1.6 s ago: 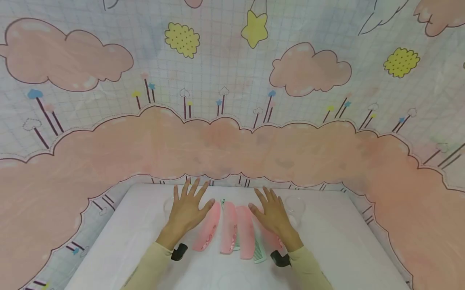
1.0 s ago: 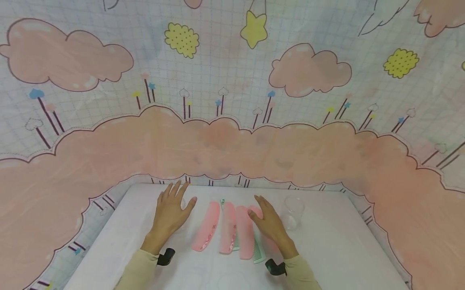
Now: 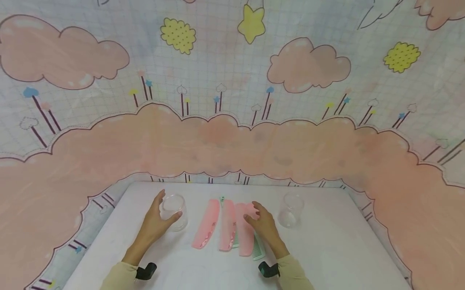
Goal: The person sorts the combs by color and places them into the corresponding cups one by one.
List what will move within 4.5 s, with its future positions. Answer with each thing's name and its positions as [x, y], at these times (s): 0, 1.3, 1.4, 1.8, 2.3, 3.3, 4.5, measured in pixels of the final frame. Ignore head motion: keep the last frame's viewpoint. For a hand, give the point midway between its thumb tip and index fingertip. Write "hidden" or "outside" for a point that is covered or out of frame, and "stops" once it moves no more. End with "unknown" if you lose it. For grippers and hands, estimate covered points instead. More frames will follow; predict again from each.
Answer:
plain pink comb: [245, 230] [245, 230] [245, 229] [248, 230] [249, 225] [247, 205] [226, 192]
left hand: [168, 201] [169, 208] stops
right hand: [243, 208] [243, 215] [244, 215] [247, 215] [249, 211] [247, 194] [227, 188]

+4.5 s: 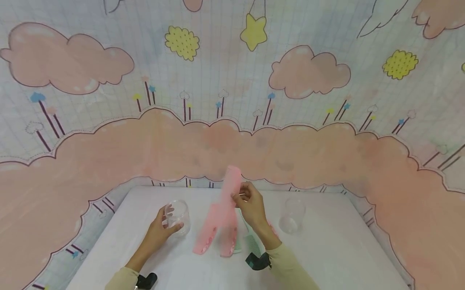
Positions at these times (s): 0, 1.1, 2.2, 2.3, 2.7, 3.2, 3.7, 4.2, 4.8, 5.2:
plain pink comb: [228, 196] [207, 185] [185, 187] [184, 186] [181, 190] [178, 196] [178, 201] [177, 206] stops
right hand: [229, 192] [208, 182] [186, 182] [185, 182] [182, 185] [179, 190] [178, 195] [177, 200] [180, 196] [189, 196]

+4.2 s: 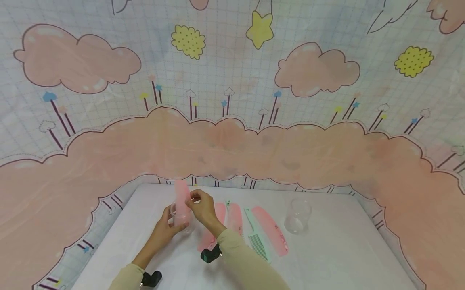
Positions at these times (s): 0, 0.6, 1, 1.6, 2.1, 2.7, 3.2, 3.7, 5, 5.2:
right hand: [183, 198] [185, 195] [195, 194] [207, 195] [229, 197] [245, 200] [253, 203] [258, 209] [259, 215] [259, 216]

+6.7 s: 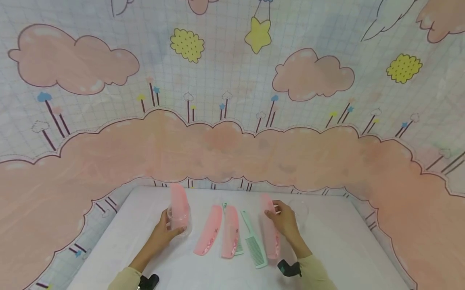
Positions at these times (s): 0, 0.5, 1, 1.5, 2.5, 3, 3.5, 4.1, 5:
pink comb with flower print: [270, 226] [268, 221] [261, 211] [251, 208] [228, 203] [222, 197] [218, 193] [209, 185] [192, 184]
right hand: [263, 207] [262, 203] [258, 196] [250, 195] [227, 192] [221, 186] [217, 184] [208, 177] [192, 177]

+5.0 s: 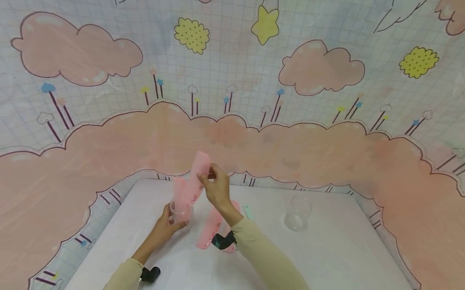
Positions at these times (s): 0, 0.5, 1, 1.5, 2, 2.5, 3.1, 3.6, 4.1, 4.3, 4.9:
pink comb with flower print: [195, 179] [188, 182] [185, 186] [184, 190] [184, 192] [184, 196] [182, 200] stops
right hand: [195, 171] [187, 173] [183, 177] [182, 180] [182, 183] [183, 186] [183, 193] [183, 195] [189, 191] [193, 193] [209, 195]

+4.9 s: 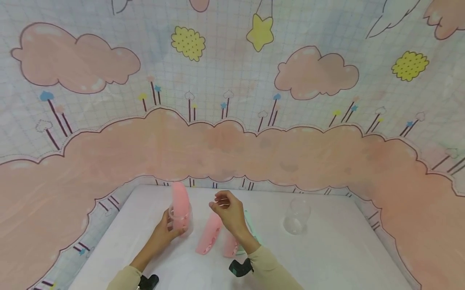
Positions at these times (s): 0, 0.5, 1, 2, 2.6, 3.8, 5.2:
pink comb with flower print: [231, 238] [231, 238] [231, 238] [231, 238] [234, 235] [240, 235] [233, 228]
right hand: [208, 200] [222, 201] [230, 209] [231, 215] [228, 217] [236, 210] [236, 195]

